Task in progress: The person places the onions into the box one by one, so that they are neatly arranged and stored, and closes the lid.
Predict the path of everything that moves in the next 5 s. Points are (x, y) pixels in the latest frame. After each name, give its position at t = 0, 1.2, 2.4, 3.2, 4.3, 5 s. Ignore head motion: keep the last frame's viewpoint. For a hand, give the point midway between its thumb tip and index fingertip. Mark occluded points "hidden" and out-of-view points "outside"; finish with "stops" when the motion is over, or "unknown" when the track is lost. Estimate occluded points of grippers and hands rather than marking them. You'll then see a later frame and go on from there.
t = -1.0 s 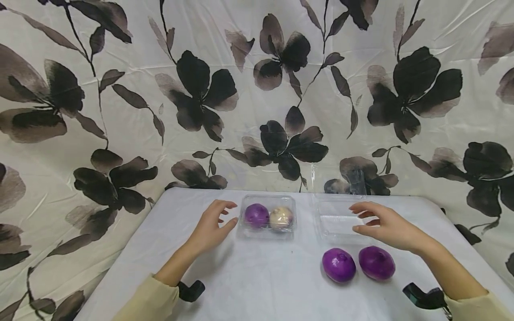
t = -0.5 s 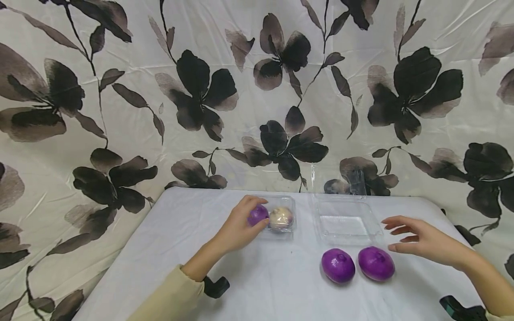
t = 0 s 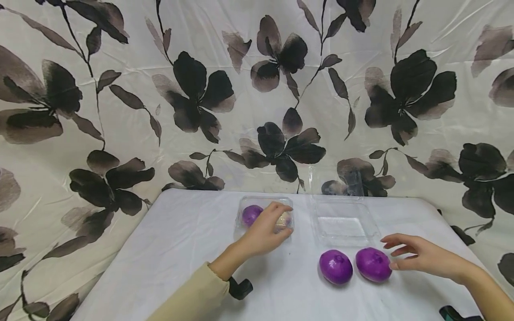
purple onion: (373, 265) (372, 264) (377, 232) (344, 217) (333, 224) (332, 223)
left hand: (285, 218) (314, 219) (310, 221) stops
right hand: (376, 249) (362, 257) (366, 228) (333, 214) (323, 221) (322, 220)

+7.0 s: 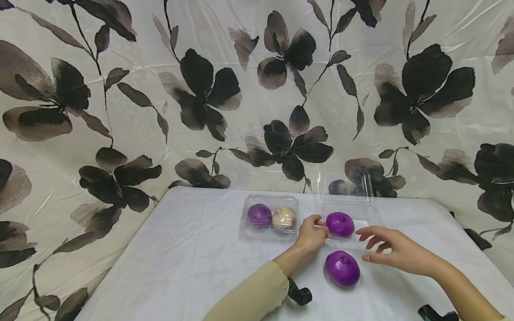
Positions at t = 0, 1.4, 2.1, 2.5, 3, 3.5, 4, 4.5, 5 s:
purple onion: (342, 268) (342, 267) (361, 251) (371, 235) (376, 224) (370, 223) stops
right hand: (350, 244) (331, 263) (349, 247) (357, 232) (361, 221) (355, 221) stops

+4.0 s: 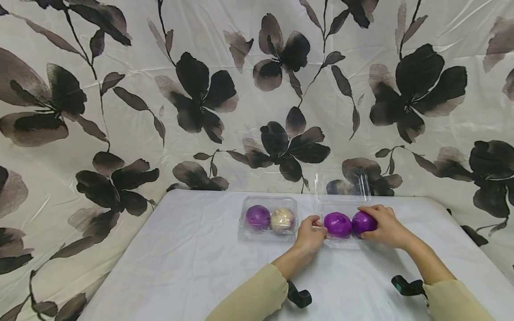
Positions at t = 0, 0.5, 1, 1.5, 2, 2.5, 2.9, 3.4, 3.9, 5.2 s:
right hand: (349, 221) (350, 221) (350, 221) (360, 209) (367, 196) (361, 189) (360, 189) (362, 182) (370, 185) (369, 211)

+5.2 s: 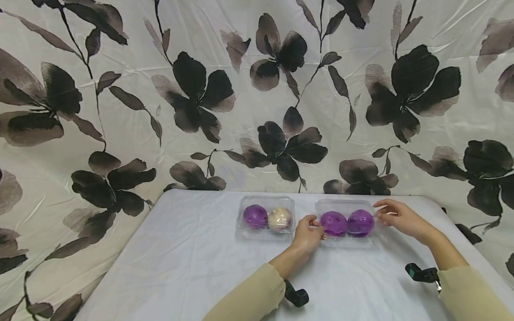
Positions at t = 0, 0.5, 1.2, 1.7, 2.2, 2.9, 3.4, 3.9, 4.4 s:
right hand: (365, 210) (364, 210) (365, 212) (368, 217) (372, 226) stops

